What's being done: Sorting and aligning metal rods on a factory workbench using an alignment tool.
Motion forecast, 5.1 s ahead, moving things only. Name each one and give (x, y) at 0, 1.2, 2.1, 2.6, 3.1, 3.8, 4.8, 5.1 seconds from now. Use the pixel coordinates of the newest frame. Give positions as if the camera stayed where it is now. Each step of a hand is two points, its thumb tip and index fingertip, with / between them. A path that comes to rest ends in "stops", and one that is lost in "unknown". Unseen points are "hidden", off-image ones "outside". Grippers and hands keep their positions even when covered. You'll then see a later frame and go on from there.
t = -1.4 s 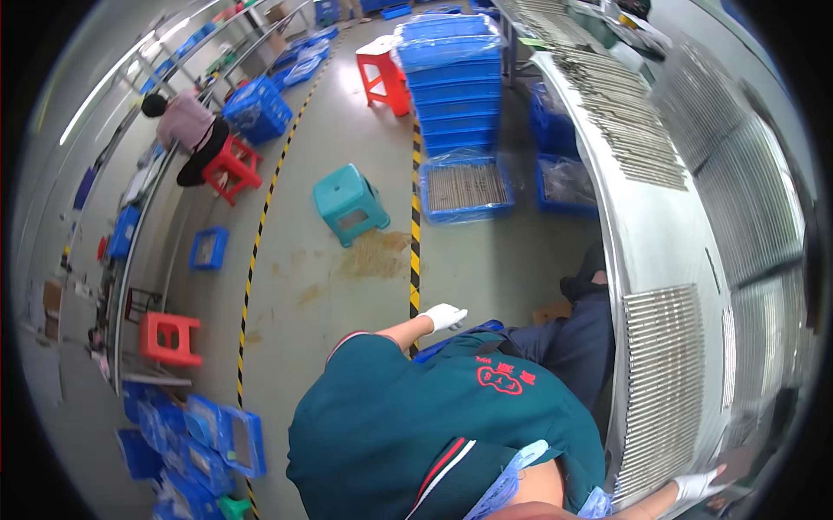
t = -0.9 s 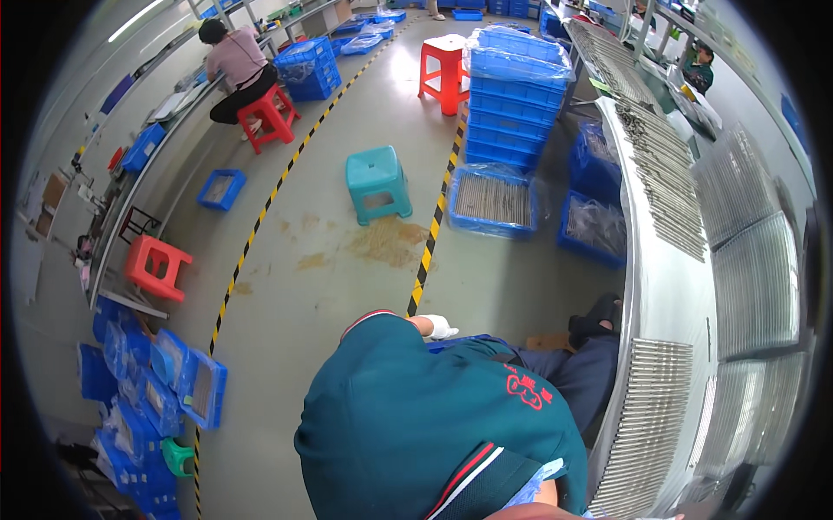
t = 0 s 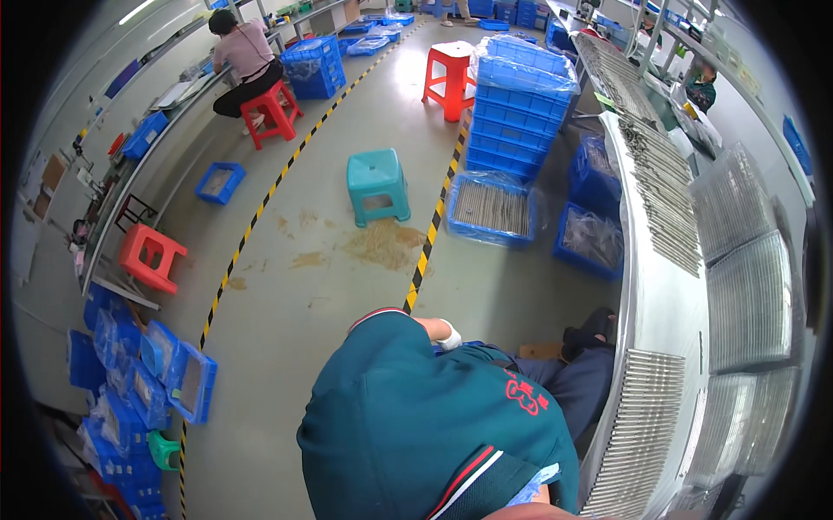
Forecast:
row of metal rods: (638, 432) (638, 432) (638, 432) (638, 432) (638, 432) (642, 429) (623, 441) (620, 441)
left hand: (454, 359)/(456, 355) (430, 347)/(426, 351) (418, 337)/(418, 344) (528, 308)/(520, 323) (687, 299)/(681, 312) (689, 322)/(682, 340) (685, 313)/(681, 327) (686, 316)/(681, 328)
right hand: outside outside outside outside (666, 517)/outside (667, 509)/outside outside outside

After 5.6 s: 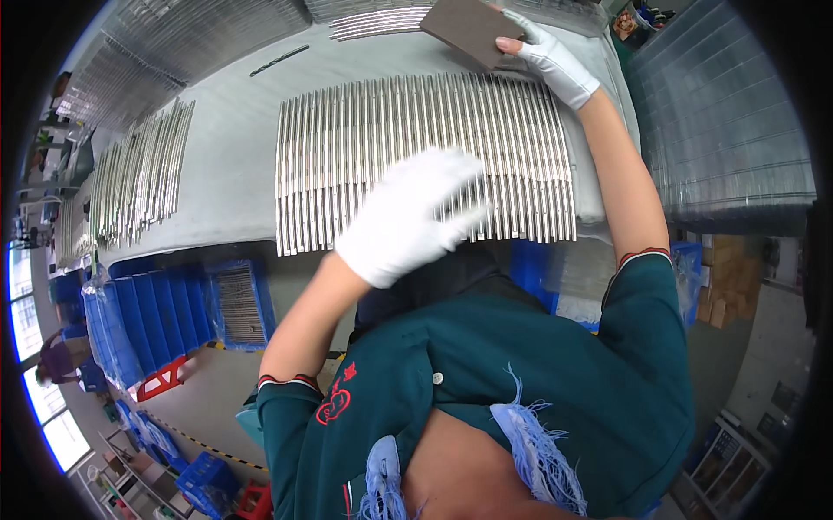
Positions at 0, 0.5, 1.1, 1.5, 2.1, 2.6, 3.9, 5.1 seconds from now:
brown sanding block: (469, 29) (474, 28) (509, 122) (531, 114) (528, 118) (477, 55) (511, 120) (442, 48)
left hand: (478, 215)/(476, 169) (503, 236)/(528, 188) (530, 249)/(534, 202) (530, 248)/(531, 203) (532, 248)/(532, 201) (527, 247)/(532, 200) (522, 249)/(526, 203) (516, 246)/(524, 203)
right hand: (496, 44)/(488, 24) (494, 47)/(485, 12) (541, 141)/(516, 100) (558, 136)/(537, 95) (555, 139)/(534, 97) (502, 67)/(498, 11) (540, 138)/(514, 96) (465, 57)/(453, 16)

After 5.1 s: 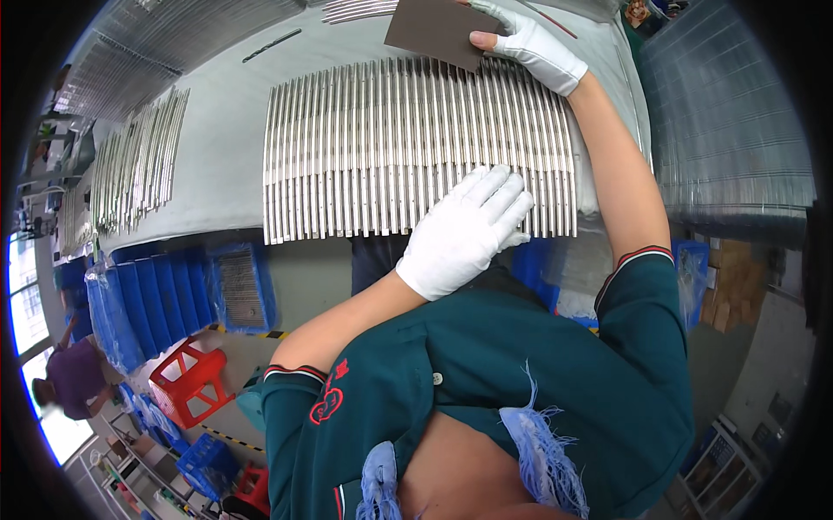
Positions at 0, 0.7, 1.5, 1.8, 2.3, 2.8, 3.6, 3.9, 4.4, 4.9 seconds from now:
brown sanding block: (440, 29) (488, 26) outside outside outside outside (380, 99) (365, 101) outside outside
row of metal rods: (419, 148) (421, 145) (411, 142) (404, 142) (403, 142) (402, 144) (380, 151) (380, 152) (401, 144) (407, 145)
left hand: (515, 241)/(525, 195) (579, 244)/(590, 192) (333, 224)/(277, 172) (341, 238)/(279, 175) (384, 246)/(380, 179) (389, 244)/(379, 193) (402, 248)/(375, 195) (405, 246)/(378, 194) (395, 257)/(386, 195) (380, 247)/(380, 180)
right hand: (463, 38)/outside (519, 28)/(507, 4) outside outside (584, 3)/outside (531, 9)/outside (421, 111)/(377, 68) (412, 111)/(368, 72) outside (550, 5)/outside

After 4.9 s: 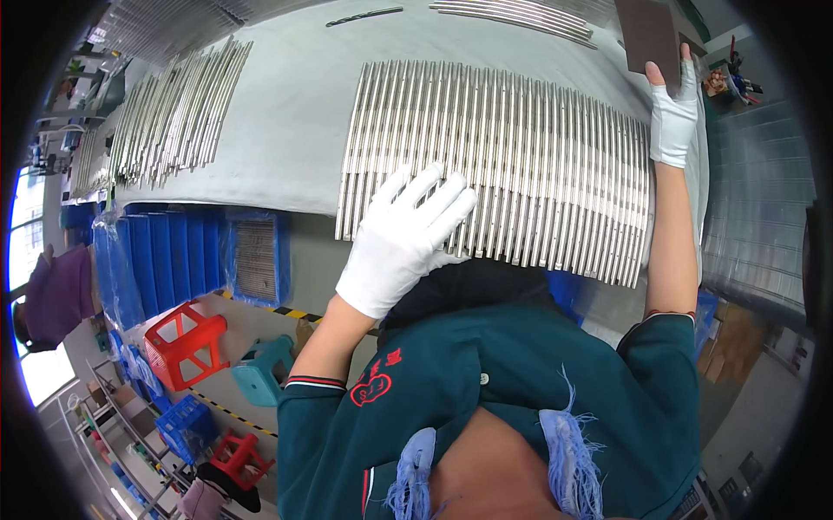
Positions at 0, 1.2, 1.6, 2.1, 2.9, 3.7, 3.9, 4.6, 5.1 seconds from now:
brown sanding block: (649, 35) (648, 47) (647, 49) (646, 50) (533, 159) (666, 53) (666, 57) (650, 49) (655, 39)
left hand: (446, 258)/(469, 194) (512, 279)/(529, 194) (516, 270)/(540, 202) (500, 248)/(535, 207) (518, 274)/(537, 222) (513, 281)/(539, 222) (509, 286)/(536, 225) (551, 284)/(581, 222) (423, 166)/(408, 101)
right hand: (650, 61)/(682, 47) (646, 61)/(679, 47) (643, 61)/(676, 46) (644, 65)/(679, 46) (568, 192)/(543, 146) (665, 59)/(695, 48) (668, 65)/(697, 55) (648, 60)/(676, 39) (655, 60)/(683, 45)

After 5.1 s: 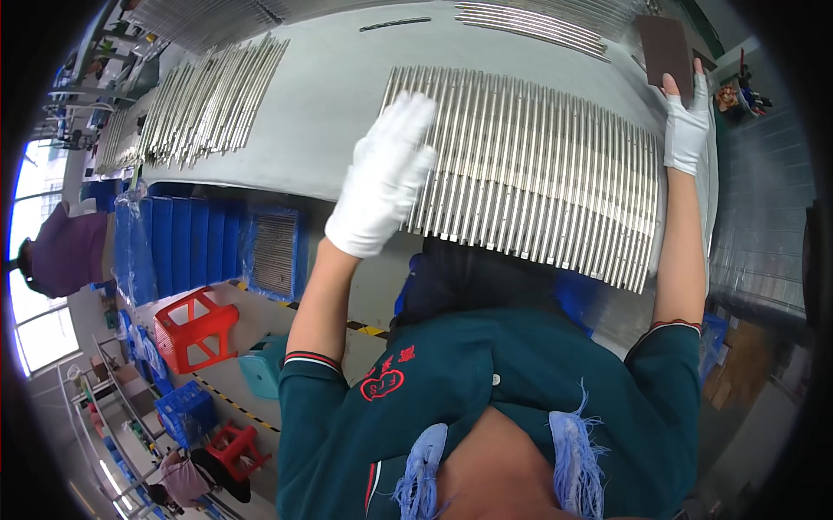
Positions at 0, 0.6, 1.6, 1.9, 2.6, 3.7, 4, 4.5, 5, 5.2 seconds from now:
brown sanding block: (665, 52) (664, 56) (663, 56) (664, 53) (674, 57) (678, 54) (694, 64) (693, 60) (700, 67) (707, 74)
row of metal rods: (521, 166) (495, 161) (506, 164) (505, 164) (535, 165) (538, 173) (538, 172) (567, 175) stops
small bunch of metal rods: hidden hidden hidden hidden (373, 157) (379, 160) (381, 155) (331, 137) stops
left hand: (442, 162)/(431, 102) (296, 121)/(348, 95) (406, 244)/(363, 151) (420, 120)/(407, 71) (430, 80)/(421, 45) (477, 96)/(469, 51) (477, 99)/(472, 52) (493, 103)/(490, 56) (485, 105)/(484, 59) (469, 99)/(465, 53)
right hand: (665, 73)/(692, 58) (663, 75)/(694, 61) (661, 75)/(690, 60) (662, 74)/(693, 60) (673, 81)/(701, 67) (674, 76)/(703, 67) (689, 82)/(718, 82) (686, 75)/(717, 79) (693, 80)/(717, 82) (701, 88)/(718, 93)

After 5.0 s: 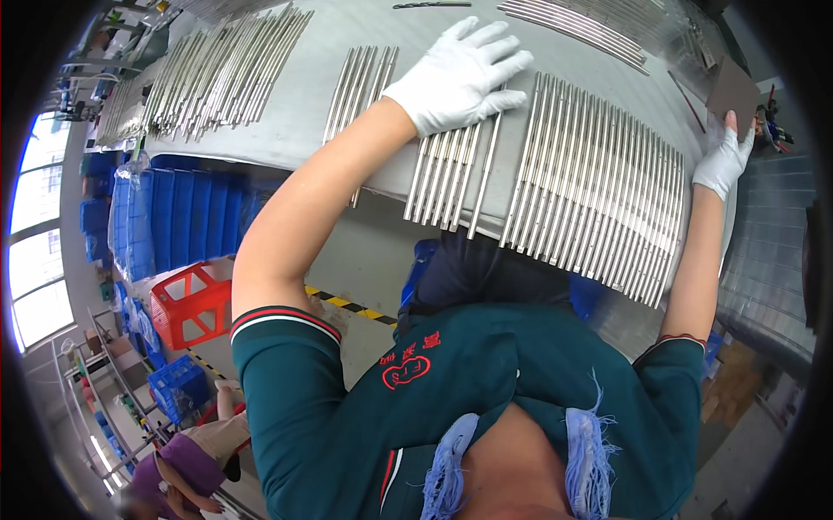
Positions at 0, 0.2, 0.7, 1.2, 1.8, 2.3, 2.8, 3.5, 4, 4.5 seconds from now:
brown sanding block: (733, 95) (738, 102) (718, 83) (709, 83) (731, 97) (721, 92) (731, 124) (738, 135) hidden hidden
row of metal rods: (596, 185) (596, 185) (593, 188) (593, 191) (620, 197) (616, 203) (621, 204) (621, 204) (646, 223) (648, 224)
small bunch of metal rods: (453, 149) (445, 149) (468, 159) (406, 120) stops
small bunch of metal rods: hidden hidden hidden hidden (485, 160) (519, 170) (455, 144) (444, 130) stops
small bunch of metal rods: hidden hidden hidden hidden hidden hidden hidden (542, 182) (571, 194) (528, 170)
left hand: (523, 102)/(526, 54) (506, 93)/(506, 45) (563, 120)/(567, 72) (598, 134)/(606, 86) (556, 118)/(560, 69) (621, 153)/(635, 109) (603, 147)/(621, 103) (605, 152)/(620, 109) (654, 184)/(666, 141) (634, 177)/(650, 132)
right hand: (726, 107)/(747, 113) (731, 116)/(745, 122) (712, 98)/(741, 98) (704, 96)/(734, 91) (726, 104)/(756, 109) (717, 101)/(747, 101) (716, 99)/(754, 94) (725, 108)/(762, 106) (715, 101)/(751, 96) (728, 110)/(763, 102)

